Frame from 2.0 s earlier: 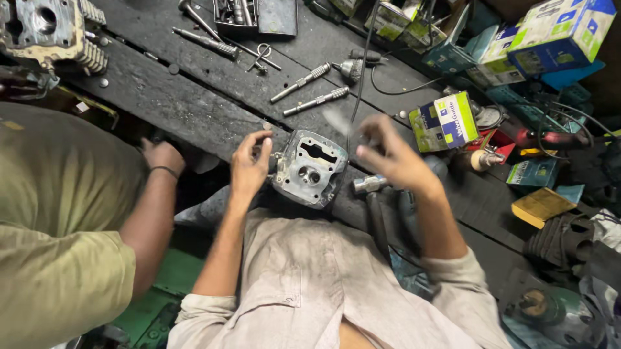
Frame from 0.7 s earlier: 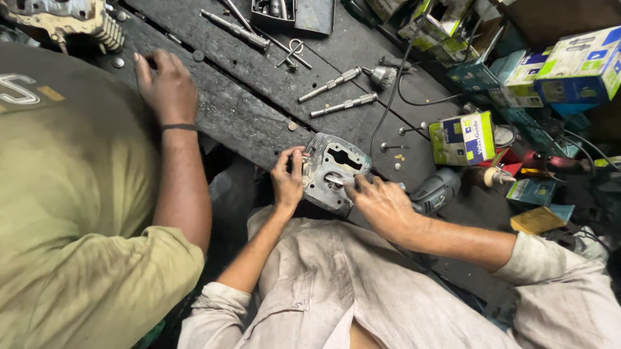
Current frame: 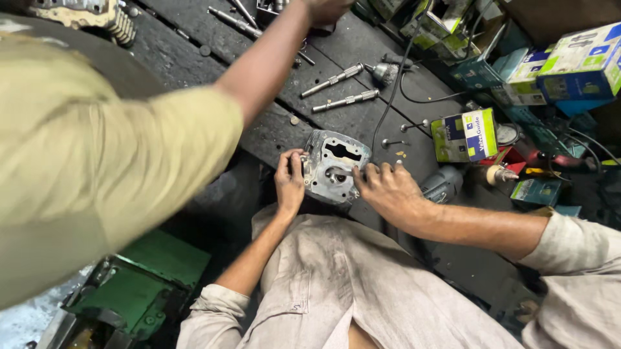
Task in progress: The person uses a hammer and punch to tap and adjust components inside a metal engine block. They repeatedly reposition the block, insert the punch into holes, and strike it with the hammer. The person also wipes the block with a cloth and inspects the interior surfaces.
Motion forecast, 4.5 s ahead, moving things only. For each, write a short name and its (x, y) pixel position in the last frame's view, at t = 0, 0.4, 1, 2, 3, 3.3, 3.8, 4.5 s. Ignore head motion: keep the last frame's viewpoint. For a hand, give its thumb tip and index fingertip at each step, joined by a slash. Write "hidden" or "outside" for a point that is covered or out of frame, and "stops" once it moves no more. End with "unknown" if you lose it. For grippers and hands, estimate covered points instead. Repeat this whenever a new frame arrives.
flat metal file: (349, 173) (346, 180) (349, 181) (348, 185) (350, 192) (354, 190) (352, 186) (353, 192)
left hand: (297, 155)/(301, 152) (304, 154)/(301, 154) (307, 157)/(304, 155) (307, 165)/(306, 163) (311, 167)/(310, 164) stops
right hand: (378, 189)/(359, 165) (369, 190)/(366, 175) (371, 196)/(371, 189) (388, 203)/(379, 179) (377, 208)/(381, 192) (380, 206)/(383, 196) (383, 205)/(392, 190) (372, 203)/(385, 202)

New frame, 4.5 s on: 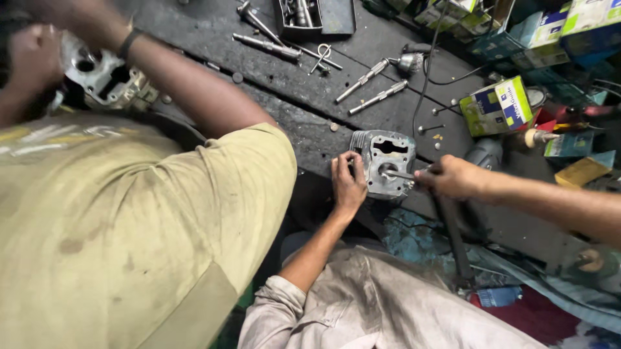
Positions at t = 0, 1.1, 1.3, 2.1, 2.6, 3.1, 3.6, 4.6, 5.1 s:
grey metal engine cylinder head: (385, 164) (383, 167) (385, 170) (385, 165) (382, 164) (381, 163) (381, 166) (447, 185) outside
flat metal file: (403, 175) (402, 173) (404, 181) (406, 181) (403, 181) (407, 98) (349, 77) stops
left hand: (358, 160)/(355, 158) (357, 162)/(355, 160) (358, 162)/(356, 159) (358, 160)/(356, 159) (354, 158)/(352, 156) (350, 155)/(348, 151) (364, 184)/(340, 149) (432, 232)/(425, 200) (556, 314)/(595, 323)
right hand: (421, 182)/(431, 180) (448, 186)/(426, 162) (426, 184)/(435, 186) (419, 185)/(431, 179) (418, 175)/(433, 195) (418, 106)/(409, 107) (417, 153)/(417, 124) (452, 233)/(479, 191) (488, 236)/(538, 212)

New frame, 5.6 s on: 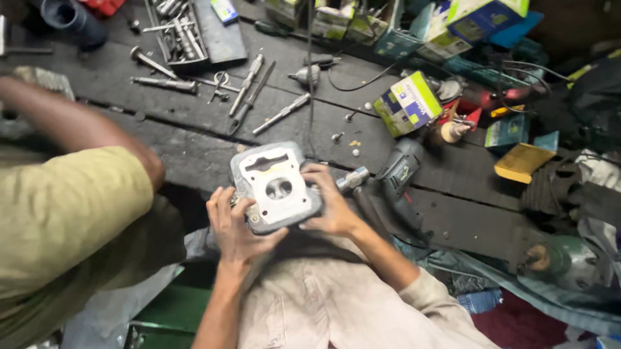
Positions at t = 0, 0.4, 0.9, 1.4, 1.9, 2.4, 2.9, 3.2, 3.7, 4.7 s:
grey metal engine cylinder head: (275, 186) (272, 191) (273, 189) (268, 194) (265, 194) (264, 194) (266, 190) (264, 187) (273, 180) (267, 187)
small engine valve: (352, 114) (352, 114) (370, 120) (299, 182) (275, 191) (270, 200) (270, 196) (270, 194) hidden hidden
left hand: (286, 226)/(251, 198) (288, 226)/(262, 214) (255, 213)/(242, 216) (269, 219)/(265, 215) (265, 222)/(264, 220) (264, 221)/(256, 211) (264, 214)/(265, 215) (265, 213)/(266, 212) (272, 205)/(274, 205) (270, 212)/(261, 198)
right hand: (303, 228)/(300, 179) (313, 183)/(303, 163) (368, 112)/(372, 114) (295, 185)/(298, 161) (273, 194)/(275, 181) (280, 215)/(266, 194) (280, 212)/(267, 191) (280, 213)/(270, 190) (279, 210)/(275, 188) (268, 202)/(274, 191)

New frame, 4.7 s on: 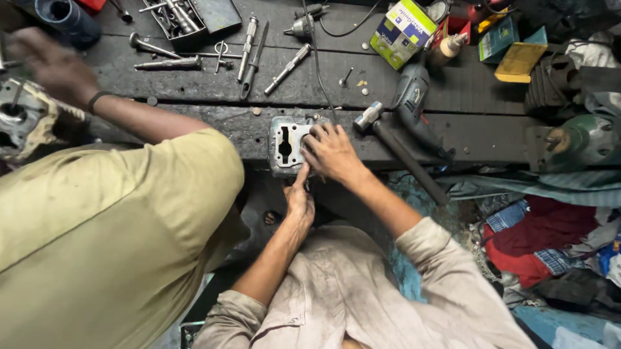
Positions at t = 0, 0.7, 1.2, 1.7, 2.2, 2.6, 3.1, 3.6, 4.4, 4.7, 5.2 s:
grey metal engine cylinder head: (296, 146) (312, 139) (300, 133) (285, 129) (305, 137) (307, 126) (310, 133) (305, 131) (308, 129) (307, 125) (310, 131)
small engine valve: hidden (407, 90) (377, 145) (356, 128) (328, 150) (325, 146) (324, 148) (323, 151) hidden hidden hidden
left hand: (307, 166)/(293, 159) (325, 183)/(314, 176) (315, 168)/(324, 123) (279, 168)/(267, 148) (315, 183)/(320, 180) (324, 174)/(320, 181) (331, 167)/(309, 124) (329, 165)/(312, 127) (328, 162)/(314, 122) stops
right hand: (305, 154)/(308, 142) (425, 84)/(423, 80) (390, 146)/(389, 146) (371, 135)/(366, 143) (335, 148)/(334, 158) (338, 145)/(335, 156) (331, 160)/(324, 154) (326, 155)/(325, 154) (326, 151)/(326, 145) (322, 153)/(318, 145) (324, 145)/(334, 144)

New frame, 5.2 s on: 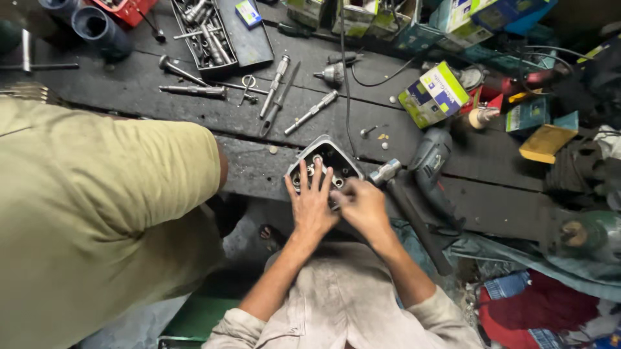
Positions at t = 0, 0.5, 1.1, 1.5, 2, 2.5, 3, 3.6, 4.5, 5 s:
grey metal engine cylinder head: (323, 173) (323, 171) (324, 164) (324, 162) (324, 164) (325, 161) stops
right hand: (336, 192)/(346, 192) (338, 197)/(341, 192) (345, 195)/(344, 191) (335, 194)/(334, 181) (337, 185)/(342, 182) (338, 190)/(339, 185) (339, 199)/(343, 191) (349, 195)/(346, 190) (345, 188)/(342, 184) (340, 184)/(335, 173)

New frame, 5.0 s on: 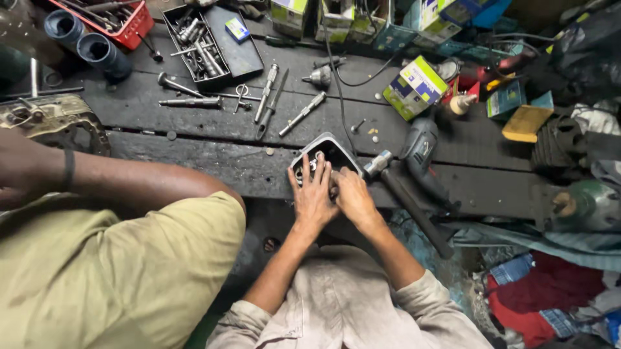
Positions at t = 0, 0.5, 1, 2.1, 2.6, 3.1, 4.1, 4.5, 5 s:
grey metal engine cylinder head: (324, 167) (326, 168) (316, 156) (301, 193) (302, 191) (301, 194) (300, 194) (302, 192) (304, 196)
small engine valve: hidden (349, 186) (404, 175) (318, 188) (314, 192) (311, 197) (310, 194) hidden hidden
left hand: (339, 198)/(326, 159) (342, 202)/(327, 160) (345, 179)/(337, 170) (304, 209)/(312, 210) stops
right hand: (336, 185)/(330, 175) (361, 199)/(357, 192) (412, 202)/(418, 196) (316, 185)/(323, 180) (317, 206)/(314, 192) (312, 214)/(310, 195) (316, 207)/(311, 192) (312, 208)/(312, 199) (335, 188)/(340, 180)

